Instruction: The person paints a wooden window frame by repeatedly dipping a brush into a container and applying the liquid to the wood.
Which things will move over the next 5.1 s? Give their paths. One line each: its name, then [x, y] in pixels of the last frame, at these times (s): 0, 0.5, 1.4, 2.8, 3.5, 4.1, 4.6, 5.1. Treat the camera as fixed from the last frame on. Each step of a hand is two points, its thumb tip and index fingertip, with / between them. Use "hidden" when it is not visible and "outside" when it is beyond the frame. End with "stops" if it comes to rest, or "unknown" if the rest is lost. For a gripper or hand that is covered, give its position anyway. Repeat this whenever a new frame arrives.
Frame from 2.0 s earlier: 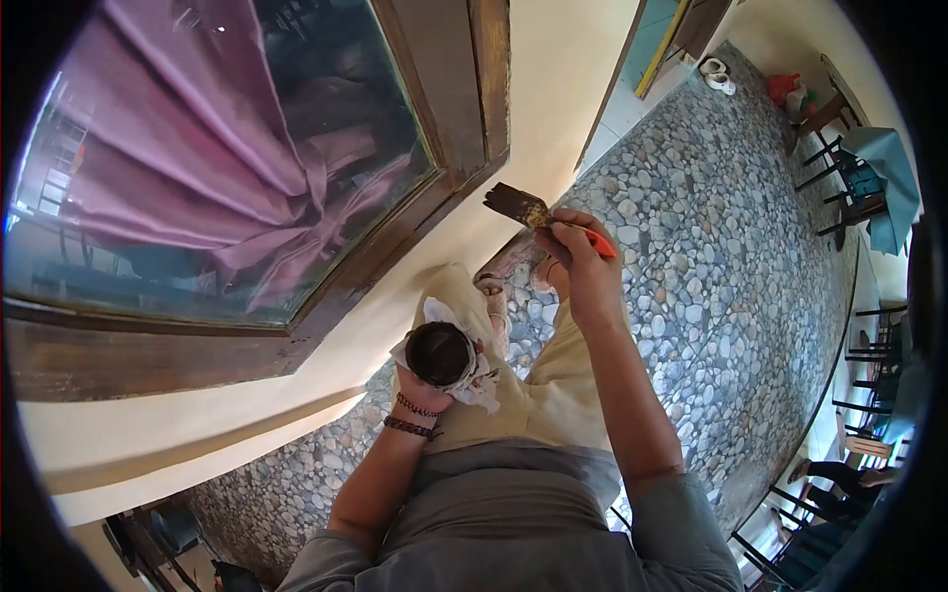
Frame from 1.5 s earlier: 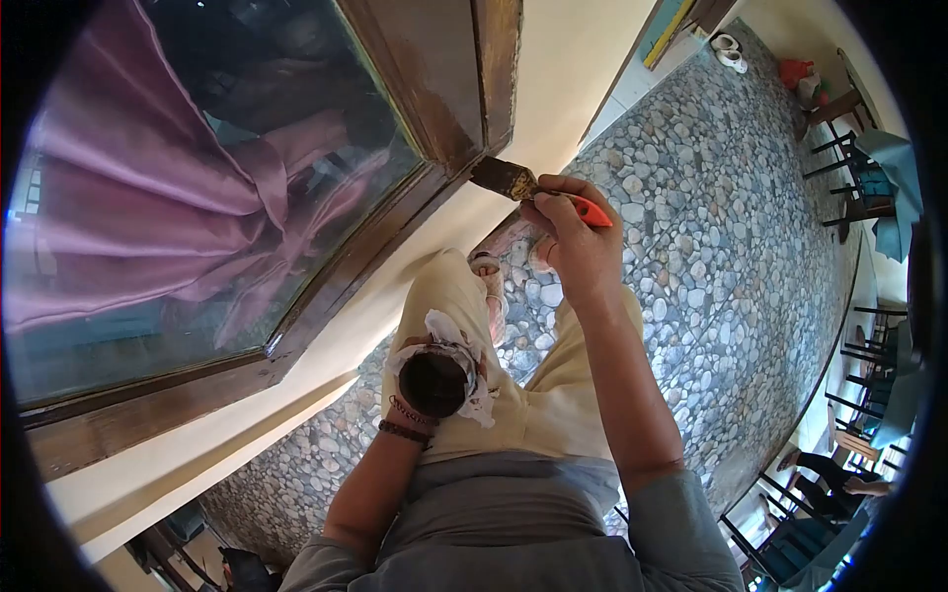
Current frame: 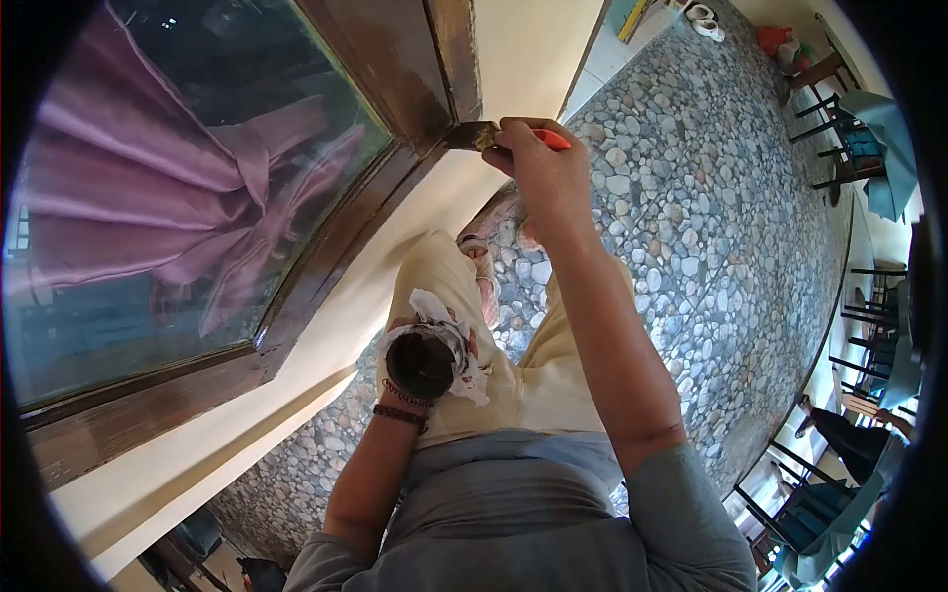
paintbrush with orange-tipped handle: [493, 136] [482, 130] [486, 104] [525, 64] [530, 175] [489, 154] [465, 138] [492, 147]
right hand: [514, 127]/[501, 129] [501, 127]/[489, 127] [501, 110]/[495, 107] [568, 96]/[550, 73] [542, 214]/[549, 191] [505, 182]/[503, 165] [478, 163]/[475, 147] [506, 167]/[503, 154]

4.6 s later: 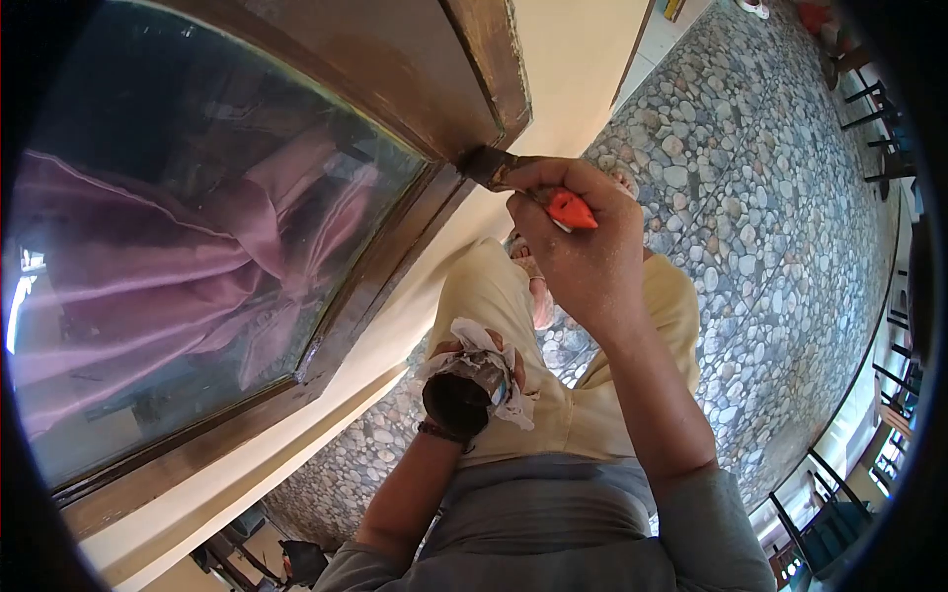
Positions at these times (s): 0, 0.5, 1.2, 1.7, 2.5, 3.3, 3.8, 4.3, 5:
paintbrush with orange-tipped handle: [511, 175] [544, 192] [506, 173] [497, 165] [464, 154] [421, 144] [522, 155] [452, 212] [611, 307]
right hand: [527, 207]/[524, 186] [562, 219]/[559, 202] [522, 193]/[522, 181] [510, 184]/[513, 165] [482, 182]/[489, 151] [440, 180]/[457, 133] [651, 226]/[633, 166] [506, 255]/[510, 208] [665, 380]/[693, 323]

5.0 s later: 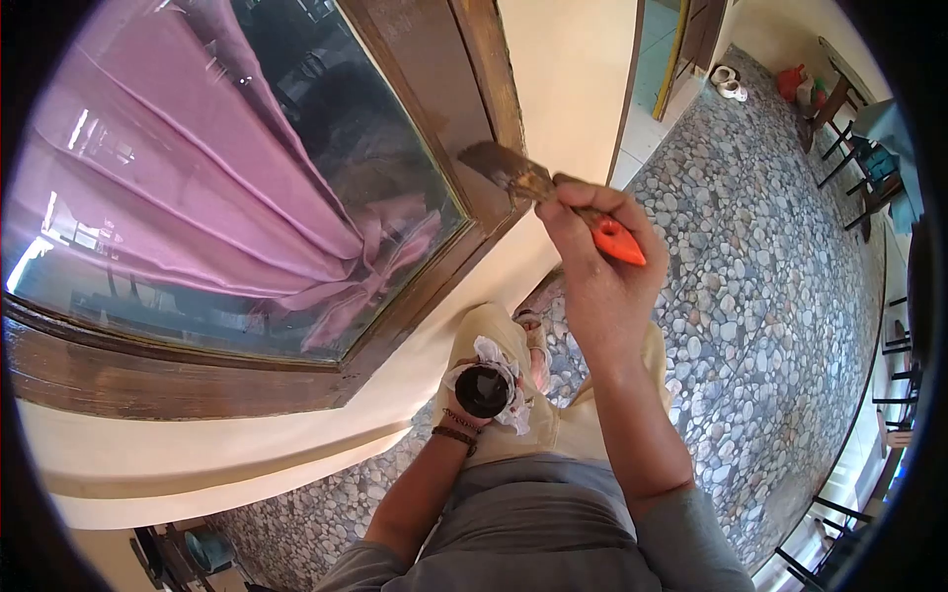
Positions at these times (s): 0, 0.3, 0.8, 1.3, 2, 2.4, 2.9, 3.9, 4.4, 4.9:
paintbrush with orange-tipped handle: [539, 186] [512, 190] [537, 178] [588, 248] [668, 262] [742, 252] [737, 349] [468, 446] [482, 444] [504, 439]
left hand: [468, 355]/[498, 358] [471, 354]/[494, 353] [470, 356]/[494, 358] [488, 367]/[505, 364] [487, 322]/[525, 311] [516, 288]/[552, 267] [483, 300]/[506, 285] [390, 351]/[422, 317] [423, 353]/[447, 329] [422, 341]/[442, 331]
right hand: [556, 204]/[560, 193] [527, 211]/[532, 200] [554, 202]/[561, 193] [603, 270]/[611, 259] [688, 284]/[692, 273] [788, 266]/[784, 246] [811, 395]/[855, 305] [494, 467]/[475, 440] [533, 498]/[498, 505] [563, 488]/[533, 503]

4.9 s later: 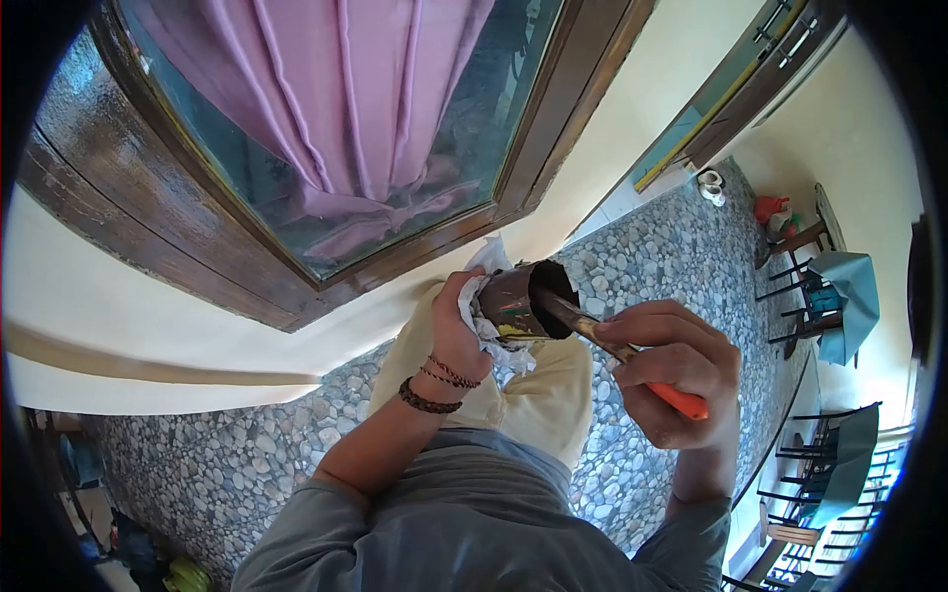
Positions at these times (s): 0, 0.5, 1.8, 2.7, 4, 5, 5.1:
paintbrush with orange-tipped handle: [600, 332] [585, 342] [578, 336] [572, 354] [549, 320] [623, 89] [616, 78]
left hand: [467, 273]/[490, 269] [463, 268]/[488, 263] [447, 279]/[472, 271] [447, 281]/[470, 274] [429, 308]/[452, 301] [426, 308]/[454, 314] [425, 309]/[454, 315]
right hand: [624, 380]/[631, 371] [617, 399]/[621, 394] [580, 372]/[604, 361] [572, 401]/[591, 395] [581, 334]/[573, 326] [600, 133]/[630, 139] [578, 121]/[610, 127]

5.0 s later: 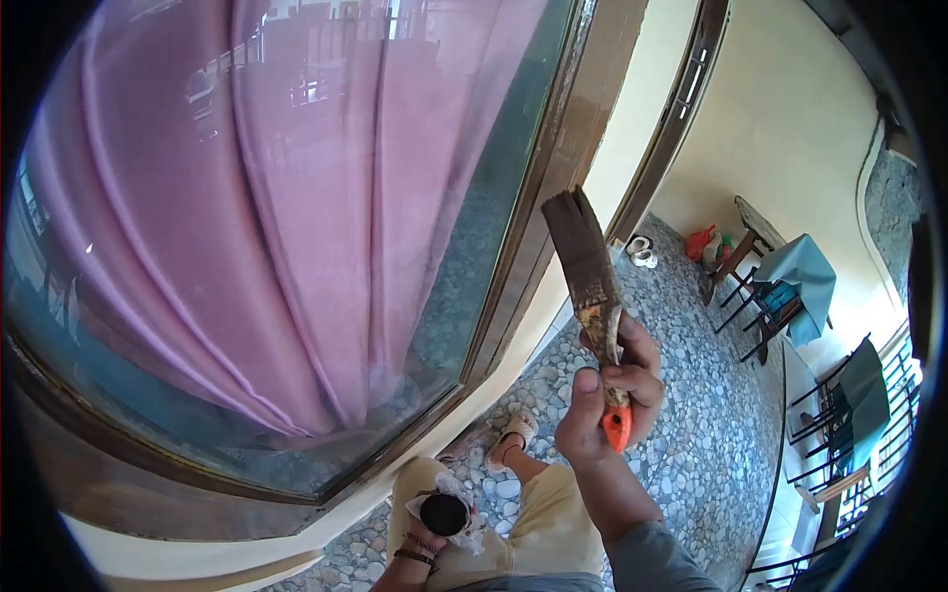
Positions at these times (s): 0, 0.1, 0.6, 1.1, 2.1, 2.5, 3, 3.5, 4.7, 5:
paintbrush with orange-tipped handle: [595, 318] [588, 310] [566, 294] [551, 300] [544, 306] [537, 317] [533, 332] [528, 342] [514, 364] [510, 368]
right hand: [582, 377]/[608, 369] [561, 371]/[589, 365] [531, 346]/[553, 343] [515, 347]/[542, 346] [509, 347]/[537, 349] [506, 359]/[531, 358] [509, 366]/[526, 366] [508, 376]/[518, 374] [498, 399]/[504, 392] [502, 397]/[504, 395]

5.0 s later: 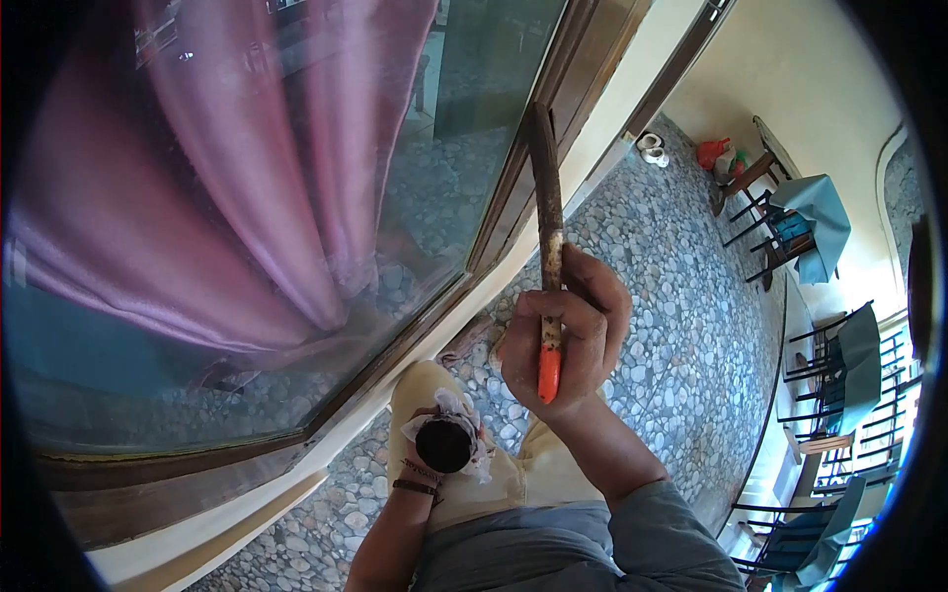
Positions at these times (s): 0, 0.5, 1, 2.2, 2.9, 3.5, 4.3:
paintbrush with orange-tipped handle: [551, 252] [531, 261] [523, 268] [510, 280] [548, 298] [551, 275] [537, 280]
right hand: [537, 295]/[543, 293] [510, 302]/[518, 302] [503, 310]/[506, 304] [489, 321]/[495, 315] [525, 339]/[537, 334] [535, 321]/[557, 316] [522, 324]/[534, 319]

